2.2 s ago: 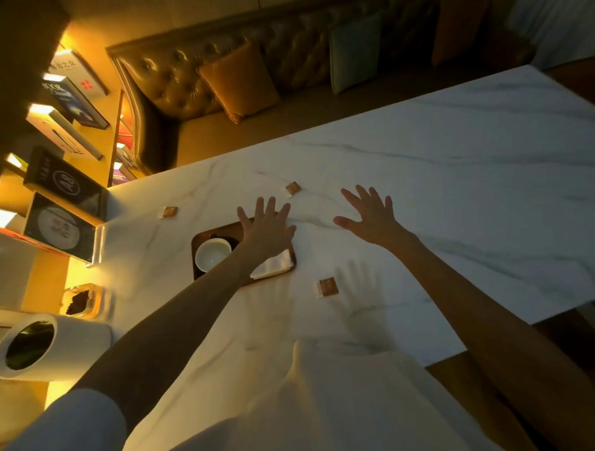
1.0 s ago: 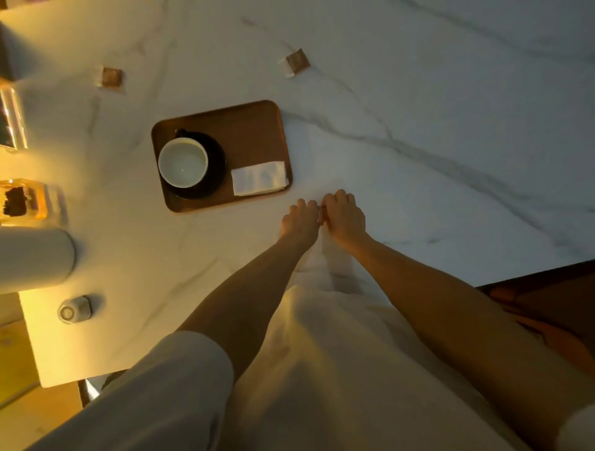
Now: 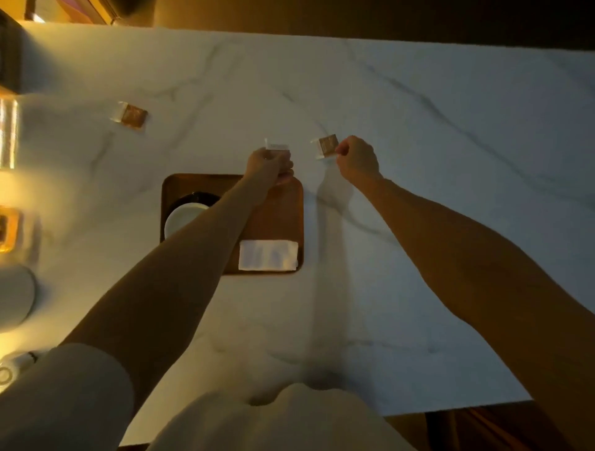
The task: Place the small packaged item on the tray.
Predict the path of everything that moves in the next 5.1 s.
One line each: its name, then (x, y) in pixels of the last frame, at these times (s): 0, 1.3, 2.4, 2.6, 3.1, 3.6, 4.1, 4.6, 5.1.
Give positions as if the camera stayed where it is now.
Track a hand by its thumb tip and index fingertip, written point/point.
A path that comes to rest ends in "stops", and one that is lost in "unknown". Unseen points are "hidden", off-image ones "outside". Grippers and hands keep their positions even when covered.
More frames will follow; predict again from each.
small brown snack packet: (277, 150) (111, 166) (71, 153) (28, 153) outside hidden hidden hidden hidden
small brown snack packet: (326, 146) (138, 160) (91, 158) (60, 156) outside hidden hidden hidden hidden
small brown snack packet: (131, 115) (131, 115) (112, 122) (65, 141) outside hidden hidden hidden hidden
left hand: (287, 159)/(286, 156) (123, 160)/(130, 163) (77, 154)/(89, 150) (37, 150)/(55, 145) outside unknown
right hand: (342, 154)/(340, 150) (121, 149)/(143, 156) (114, 123)/(130, 119) (67, 140)/(86, 140) outside unknown

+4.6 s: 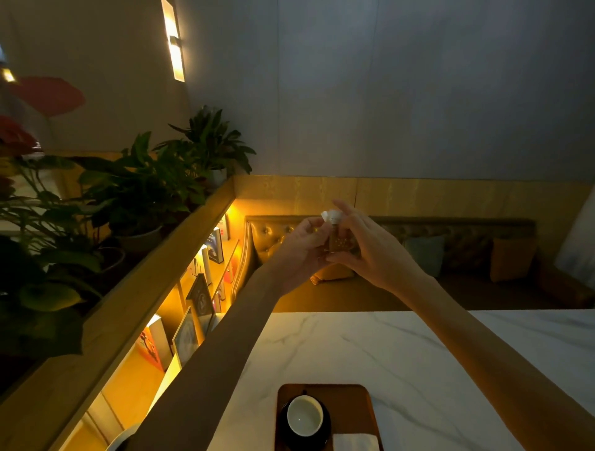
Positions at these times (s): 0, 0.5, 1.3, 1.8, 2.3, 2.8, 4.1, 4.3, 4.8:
small brown snack packet: (335, 230) (325, 238) (309, 248) (320, 273) (337, 308) (350, 392) (353, 406) stops
small brown snack packet: (335, 230) (325, 238) (309, 248) (320, 273) (337, 308) (350, 392) (353, 406) stops
small brown snack packet: (335, 230) (325, 238) (309, 248) (320, 272) (337, 307) (350, 385) (353, 398) stops
left hand: (329, 224)/(335, 219) (325, 233)/(325, 218) (308, 252)/(300, 238) (309, 267)/(309, 252) (322, 301)/(326, 295) (338, 384)/(338, 381) (345, 408)/(341, 402) (343, 408)/(340, 402) (345, 405)/(345, 402)
right hand: (330, 257)/(333, 215) (317, 261)/(321, 229) (317, 261)/(321, 240) (333, 271)/(324, 254) (348, 304)/(342, 291) (361, 390)/(356, 383) (363, 414)/(365, 399) stops

